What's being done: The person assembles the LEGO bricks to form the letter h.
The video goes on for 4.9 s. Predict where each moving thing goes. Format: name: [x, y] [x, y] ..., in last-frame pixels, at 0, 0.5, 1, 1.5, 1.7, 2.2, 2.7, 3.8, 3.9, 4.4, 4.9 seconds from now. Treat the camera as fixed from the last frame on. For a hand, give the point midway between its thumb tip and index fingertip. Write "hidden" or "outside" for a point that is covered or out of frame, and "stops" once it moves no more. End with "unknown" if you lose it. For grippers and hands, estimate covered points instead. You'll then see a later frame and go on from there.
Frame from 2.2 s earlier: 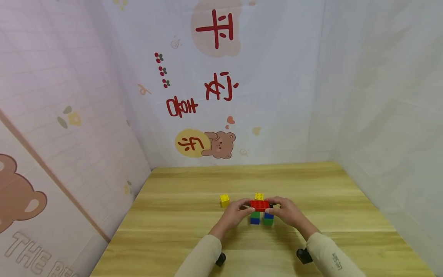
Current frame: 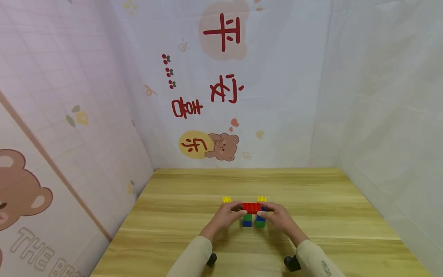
left hand: [247, 210] [245, 211] [235, 201] [224, 193] [221, 192] [217, 192] [219, 195] [226, 202] [226, 203] [225, 203] [223, 200]

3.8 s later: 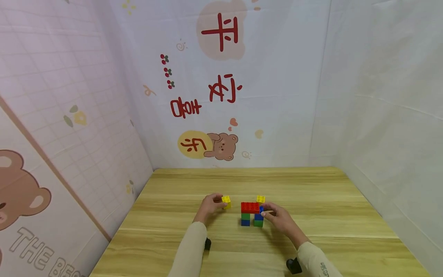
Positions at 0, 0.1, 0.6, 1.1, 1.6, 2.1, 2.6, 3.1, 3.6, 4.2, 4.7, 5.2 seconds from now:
yellow LEGO brick: [226, 202] [226, 202] [226, 201] [224, 199] [221, 196] [220, 193] [221, 190] [228, 189] [237, 188] [243, 192] [245, 196] [245, 200]
left hand: [225, 202] [225, 202] [224, 202] [222, 199] [220, 196] [219, 193] [219, 190] [226, 189] [235, 189] [242, 192] [244, 196] [245, 200]

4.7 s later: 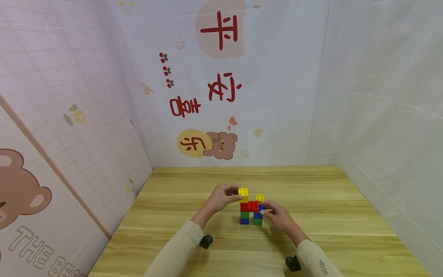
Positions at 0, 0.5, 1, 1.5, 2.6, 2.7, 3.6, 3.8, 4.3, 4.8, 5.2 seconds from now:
right hand: [261, 210] [261, 210] [261, 211] [261, 210] [261, 210] [261, 210] [267, 208] [270, 206] [275, 202] [268, 201] [264, 200]

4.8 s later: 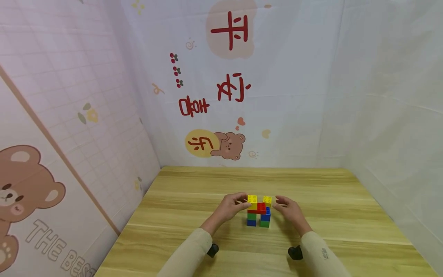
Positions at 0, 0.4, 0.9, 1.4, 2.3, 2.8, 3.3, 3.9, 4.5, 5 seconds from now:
yellow LEGO brick: [267, 201] [267, 201] [267, 201] [267, 201] [269, 193] [267, 188] [262, 186] [255, 187] [254, 191] [252, 195]
right hand: [276, 202] [272, 201] [271, 202] [270, 203] [272, 193] [270, 188] [265, 186] [257, 186] [255, 191] [253, 195]

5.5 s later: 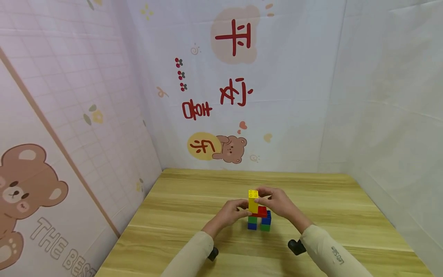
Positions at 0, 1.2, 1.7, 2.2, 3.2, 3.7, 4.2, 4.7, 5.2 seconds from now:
right hand: [254, 198] [255, 196] [255, 196] [255, 196] [259, 202] [274, 207] [270, 215] stops

